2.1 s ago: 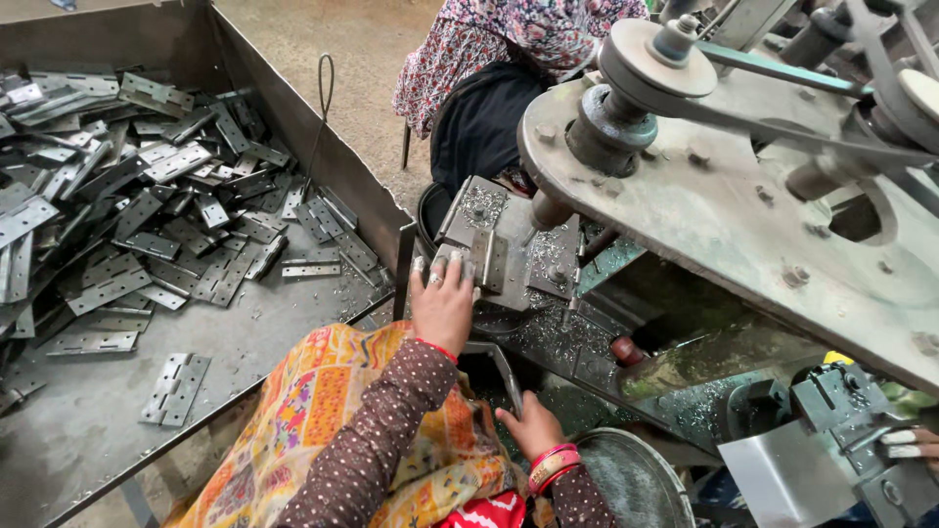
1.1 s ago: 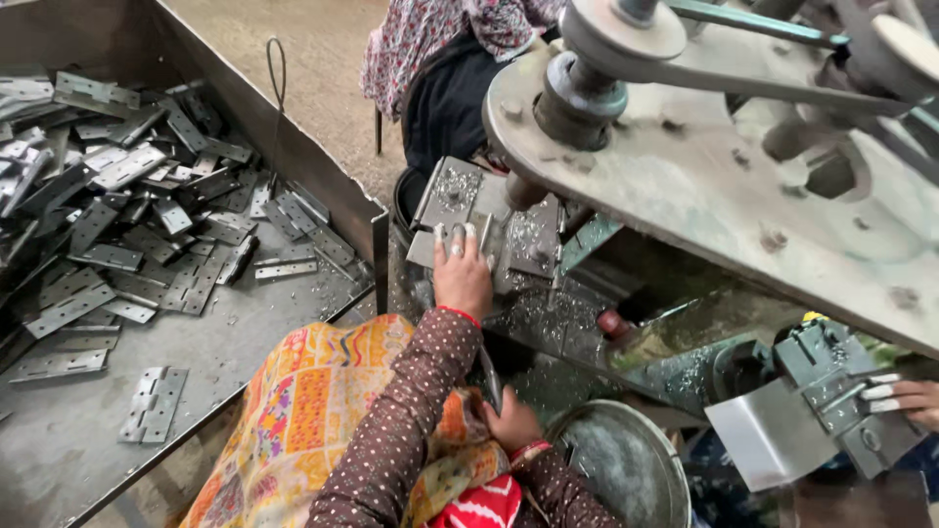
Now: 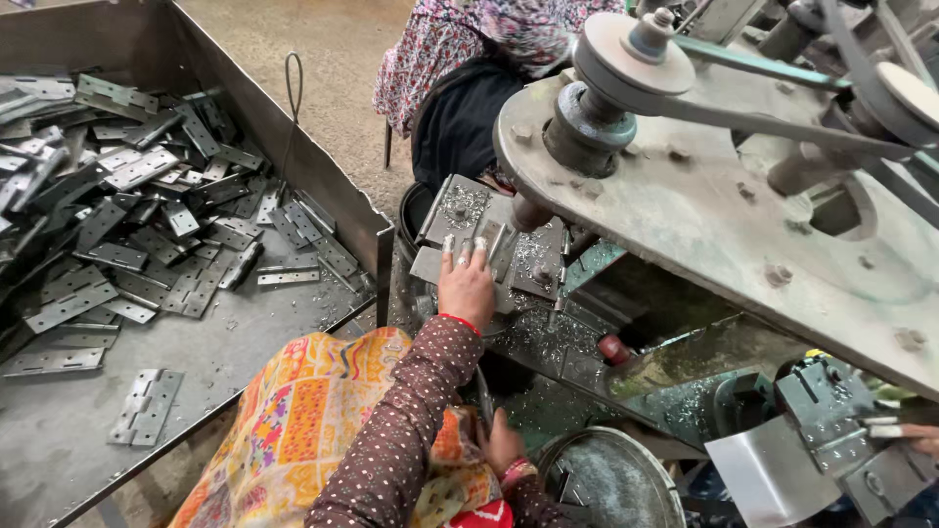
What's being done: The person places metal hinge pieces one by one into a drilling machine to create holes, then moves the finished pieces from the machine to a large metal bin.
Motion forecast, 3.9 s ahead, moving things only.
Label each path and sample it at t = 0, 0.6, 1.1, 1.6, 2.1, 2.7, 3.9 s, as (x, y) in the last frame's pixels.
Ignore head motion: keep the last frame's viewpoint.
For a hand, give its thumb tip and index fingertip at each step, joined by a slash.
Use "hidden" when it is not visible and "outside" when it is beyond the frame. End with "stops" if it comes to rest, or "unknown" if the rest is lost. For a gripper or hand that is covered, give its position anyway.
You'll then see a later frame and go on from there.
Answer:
steel butt hinge: (494, 246) (495, 231) (496, 223) (485, 283) (490, 250) (492, 266) (496, 240)
bent metal lever handle: (483, 393) (488, 392) (481, 398) (501, 388) (495, 379) (498, 374) (493, 382)
left hand: (486, 276)/(483, 257) (484, 271)/(485, 264) (487, 262)/(493, 244) (494, 322)/(489, 302) (510, 267)/(504, 270) (494, 290)/(483, 268) (482, 275)/(483, 262)
right hand: (474, 421)/(495, 403) (476, 428)/(498, 411) (474, 427)/(495, 410) (487, 414)/(511, 411) (487, 413)/(510, 413) (488, 405)/(518, 405) (488, 420)/(513, 404)

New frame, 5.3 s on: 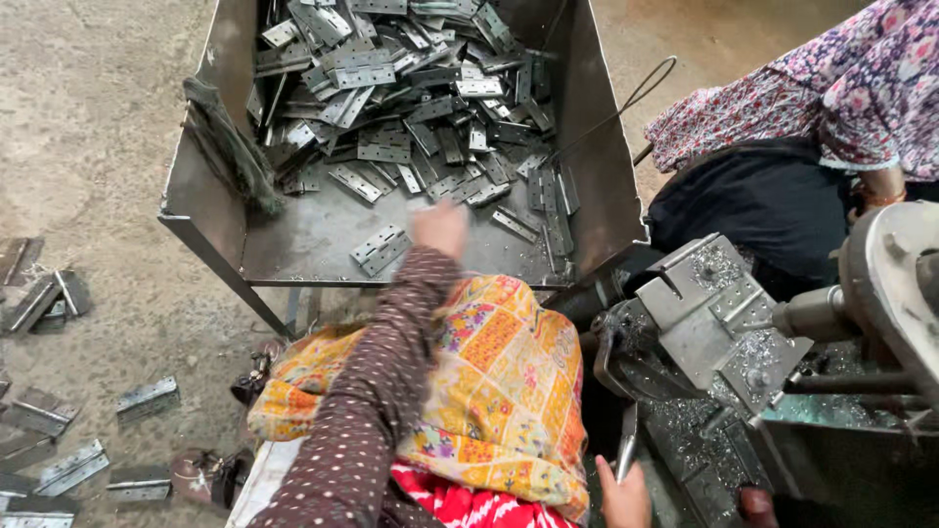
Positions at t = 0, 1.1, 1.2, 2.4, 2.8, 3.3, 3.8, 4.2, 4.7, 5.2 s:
steel butt hinge: (380, 249) (417, 255) (451, 248) (708, 333) (723, 326) (725, 318) (728, 318) (737, 315) (736, 321) (744, 310)
bent metal lever handle: (628, 436) (631, 436) (624, 435) (600, 442) (609, 441) (616, 437) (620, 434) (612, 438) (597, 439) (606, 439)
left hand: (462, 225)/(460, 227) (417, 240)/(425, 234) (448, 244)/(457, 240) (696, 356)/(702, 338) (703, 347)/(704, 335) (702, 339)/(700, 333) (700, 339)/(698, 337) (703, 337)/(704, 333) (703, 338)/(704, 331) (713, 334)/(712, 329)
right hand: (597, 460)/(612, 472) (599, 456)/(618, 468) (595, 456)/(616, 471) (578, 457)/(599, 464) (586, 463)/(605, 473) (588, 460)/(609, 476) (591, 458)/(613, 473) (589, 457)/(607, 469) (576, 455)/(595, 460) (584, 458)/(601, 469)

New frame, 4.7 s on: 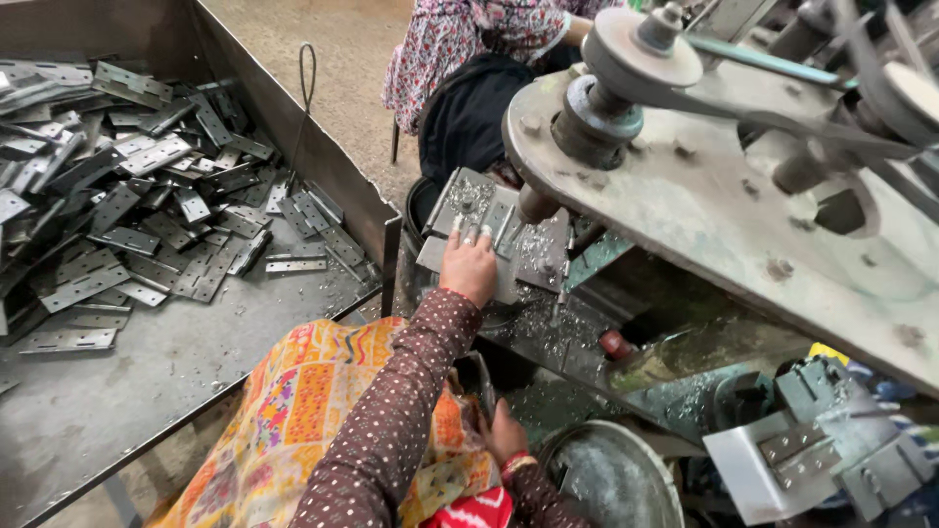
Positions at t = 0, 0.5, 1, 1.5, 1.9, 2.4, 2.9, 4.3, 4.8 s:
steel butt hinge: (500, 224) (500, 211) (502, 214) (501, 221) (507, 293) (475, 245) (467, 256) (500, 244) (502, 237)
bent metal lever handle: (486, 383) (489, 379) (491, 378) (496, 375) (503, 374) (502, 368) (503, 369) (500, 376) (493, 387)
left hand: (485, 256)/(485, 248) (491, 247)/(490, 242) (494, 247)/(492, 242) (493, 264)/(491, 265) (504, 309)/(507, 295) (493, 274)/(492, 257) (490, 281)/(487, 256) (491, 268)/(489, 253) (493, 267)/(492, 257)
right hand: (478, 410)/(496, 400) (482, 409)/(502, 404) (481, 412)/(502, 404) (488, 407)/(511, 406) (491, 399)/(515, 400) (493, 400)/(515, 402) (490, 402)/(518, 401) (492, 406)/(516, 395) (482, 413)/(504, 398)

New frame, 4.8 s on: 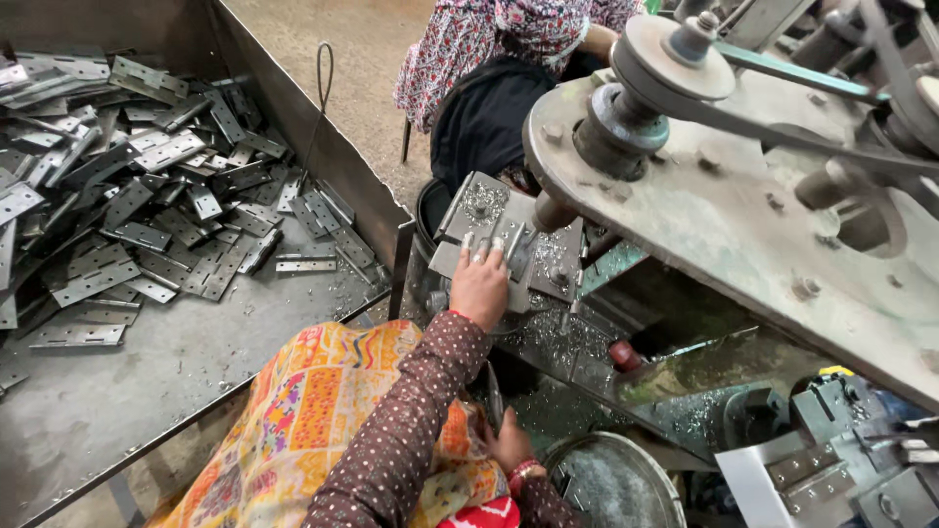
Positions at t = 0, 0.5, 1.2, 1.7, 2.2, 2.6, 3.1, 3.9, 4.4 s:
steel butt hinge: (511, 243) (509, 228) (510, 225) (463, 254) (433, 298) (422, 317) (422, 294) (433, 286) (421, 295)
bent metal lever handle: (494, 393) (494, 390) (491, 391) (508, 368) (525, 358) (523, 362) hidden hidden hidden
left hand: (500, 274)/(499, 263) (501, 269)/(501, 258) (501, 264)/(504, 258) (483, 292)/(485, 271) (433, 330)/(439, 302) (431, 335)/(429, 312) (426, 314)/(420, 286) (434, 304)/(426, 281) (425, 305)/(420, 285)
right hand: (483, 420)/(506, 405) (483, 422)/(502, 408) (485, 423)/(511, 409) (501, 406)/(527, 405) (514, 397)/(539, 388) (509, 428)/(529, 380) (359, 254)/(351, 209) (382, 117)/(387, 117) (373, 122)/(393, 125)

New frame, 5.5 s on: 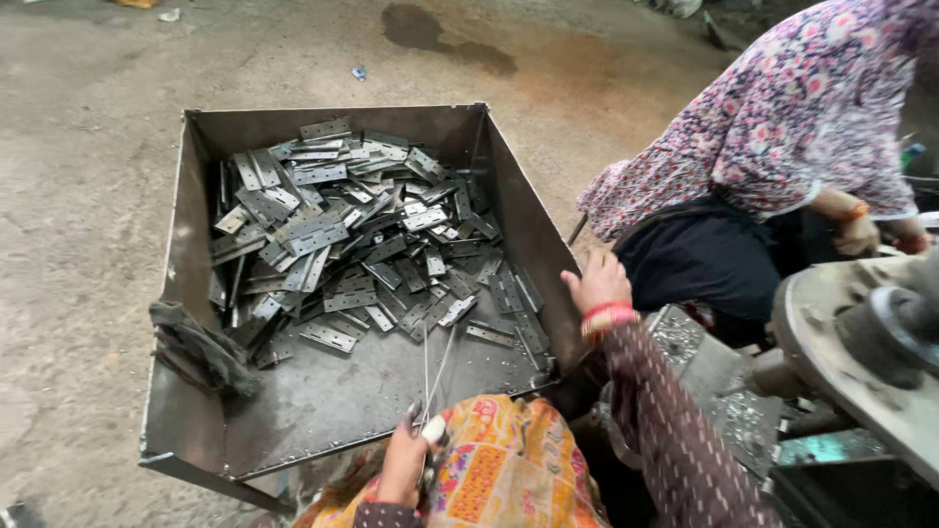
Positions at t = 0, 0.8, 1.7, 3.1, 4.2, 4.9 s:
looped wire hook: (434, 370) (408, 303) (405, 302) (419, 318) (451, 230) (448, 260)
left hand: (436, 425)/(425, 414) (380, 409)/(378, 370) (365, 381)/(371, 355) (376, 385)/(387, 366) (435, 265)/(433, 253) (404, 340)/(411, 315)
right hand: (565, 276)/(589, 259) (564, 280)/(581, 290) stops

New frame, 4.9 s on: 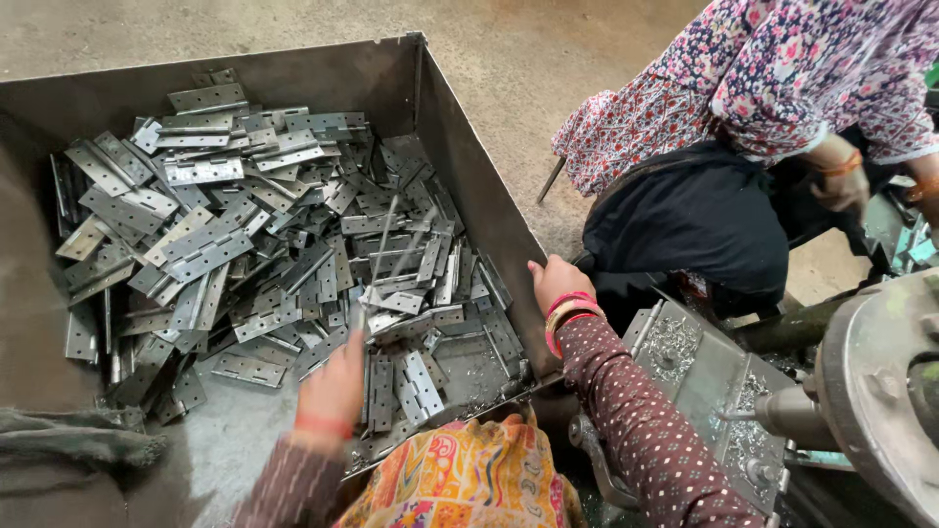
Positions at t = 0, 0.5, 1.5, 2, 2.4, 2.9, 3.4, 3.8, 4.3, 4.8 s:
steel butt hinge: hidden hidden hidden hidden hidden hidden (537, 241) (503, 246) (396, 345) (384, 325)
looped wire hook: (390, 257) (390, 172) (363, 363) (420, 199) (366, 316) (429, 273) (517, 214) (496, 196) stops
left hand: (347, 364)/(352, 332) (392, 195)/(386, 226) (311, 491)/(324, 438) (411, 223)/(403, 244) (325, 411)/(331, 385) (444, 379)/(439, 355) (537, 277)/(512, 216) (511, 258)/(501, 225) (388, 354)/(386, 320) (364, 349)/(364, 323)
right hand: (532, 263)/(551, 275) (536, 262)/(555, 274) (531, 259)/(550, 271) (538, 261)/(557, 271) (525, 257)/(542, 266) (377, 299)/(392, 303) (551, 264)/(555, 271) (539, 263)/(546, 266) (523, 247)/(548, 255) (519, 247)/(540, 254)

